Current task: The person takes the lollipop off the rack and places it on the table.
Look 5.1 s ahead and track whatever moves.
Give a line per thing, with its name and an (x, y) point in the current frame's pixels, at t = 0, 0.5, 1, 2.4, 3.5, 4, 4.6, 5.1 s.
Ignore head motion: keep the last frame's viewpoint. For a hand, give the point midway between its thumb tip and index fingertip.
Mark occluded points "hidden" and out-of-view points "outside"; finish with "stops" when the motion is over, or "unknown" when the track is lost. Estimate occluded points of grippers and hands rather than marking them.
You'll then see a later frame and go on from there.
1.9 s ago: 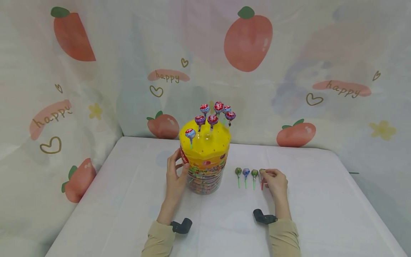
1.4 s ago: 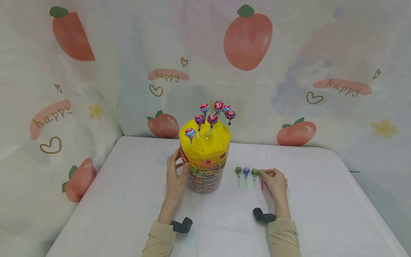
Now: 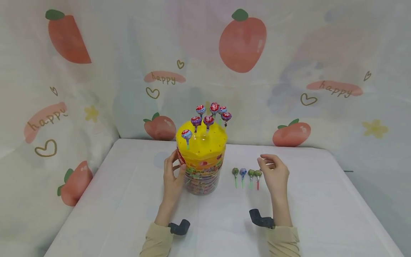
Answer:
purple lollipop with yellow stick: (226, 118) (226, 118) (226, 118) (227, 117) (227, 116) (228, 115) (245, 119) (252, 141)
right hand: (267, 157) (255, 147) (245, 132) (233, 116) (234, 115) (236, 112) (253, 116) (259, 137)

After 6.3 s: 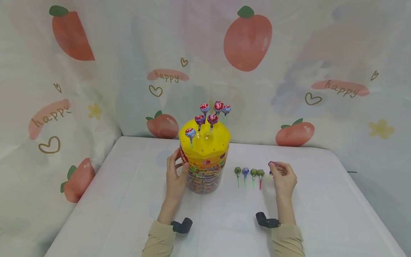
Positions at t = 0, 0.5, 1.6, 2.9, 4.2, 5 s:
purple lollipop with yellow stick: (272, 166) (272, 172) (268, 175) stops
right hand: (279, 162) (280, 168) (277, 172) (275, 158) (247, 132) (223, 120)

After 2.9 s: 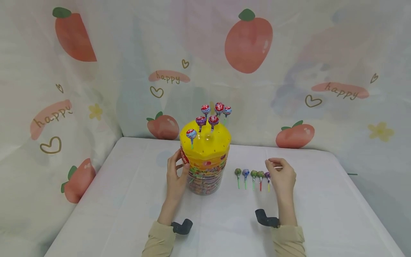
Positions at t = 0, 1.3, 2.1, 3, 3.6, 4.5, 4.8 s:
purple lollipop with yellow stick: (213, 121) (213, 121) (213, 121) (213, 119) (223, 120) (247, 146) (250, 154)
right hand: (276, 160) (247, 134) (224, 121) (220, 120) (230, 120) (253, 145) (257, 153)

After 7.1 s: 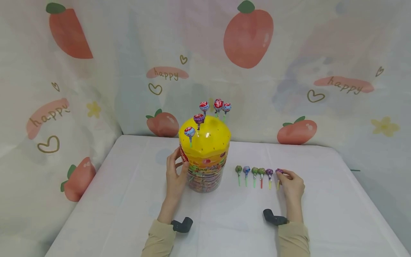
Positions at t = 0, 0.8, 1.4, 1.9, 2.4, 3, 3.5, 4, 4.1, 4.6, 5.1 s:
blue lollipop with green stick: (190, 133) (190, 133) (190, 133) (190, 133) (190, 133) (190, 133) (189, 133) (190, 132) (190, 131) (197, 132) (219, 150)
right hand: (286, 170) (287, 172) (286, 162) (273, 151) (246, 142) (210, 138) (198, 134) (198, 132) (198, 131) (206, 133) (228, 150)

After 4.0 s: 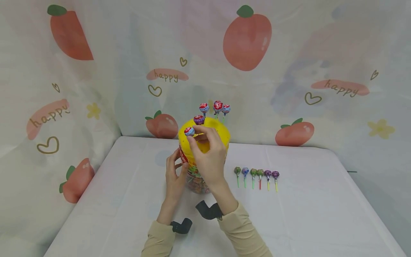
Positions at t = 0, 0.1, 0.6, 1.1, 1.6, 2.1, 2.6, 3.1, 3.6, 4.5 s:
blue lollipop with green stick: (189, 133) (190, 132) (197, 133) (218, 151) (229, 167) (235, 176) (239, 183) (239, 188) (238, 189) (235, 190)
right hand: (198, 133) (198, 132) (206, 133) (227, 151) (237, 166) (243, 174) (247, 180) (247, 185) (247, 186) (250, 184)

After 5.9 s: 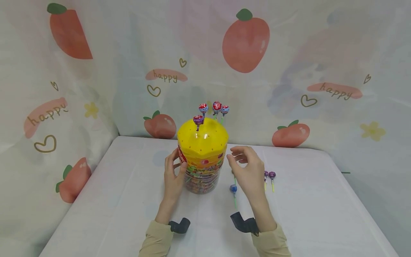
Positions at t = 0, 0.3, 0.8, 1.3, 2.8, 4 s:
purple lollipop with yellow stick: (198, 121) (198, 121) (198, 121) (198, 121) (203, 116) (233, 151)
right hand: (237, 153) (233, 142) (216, 128) (207, 122) (210, 116) (240, 149)

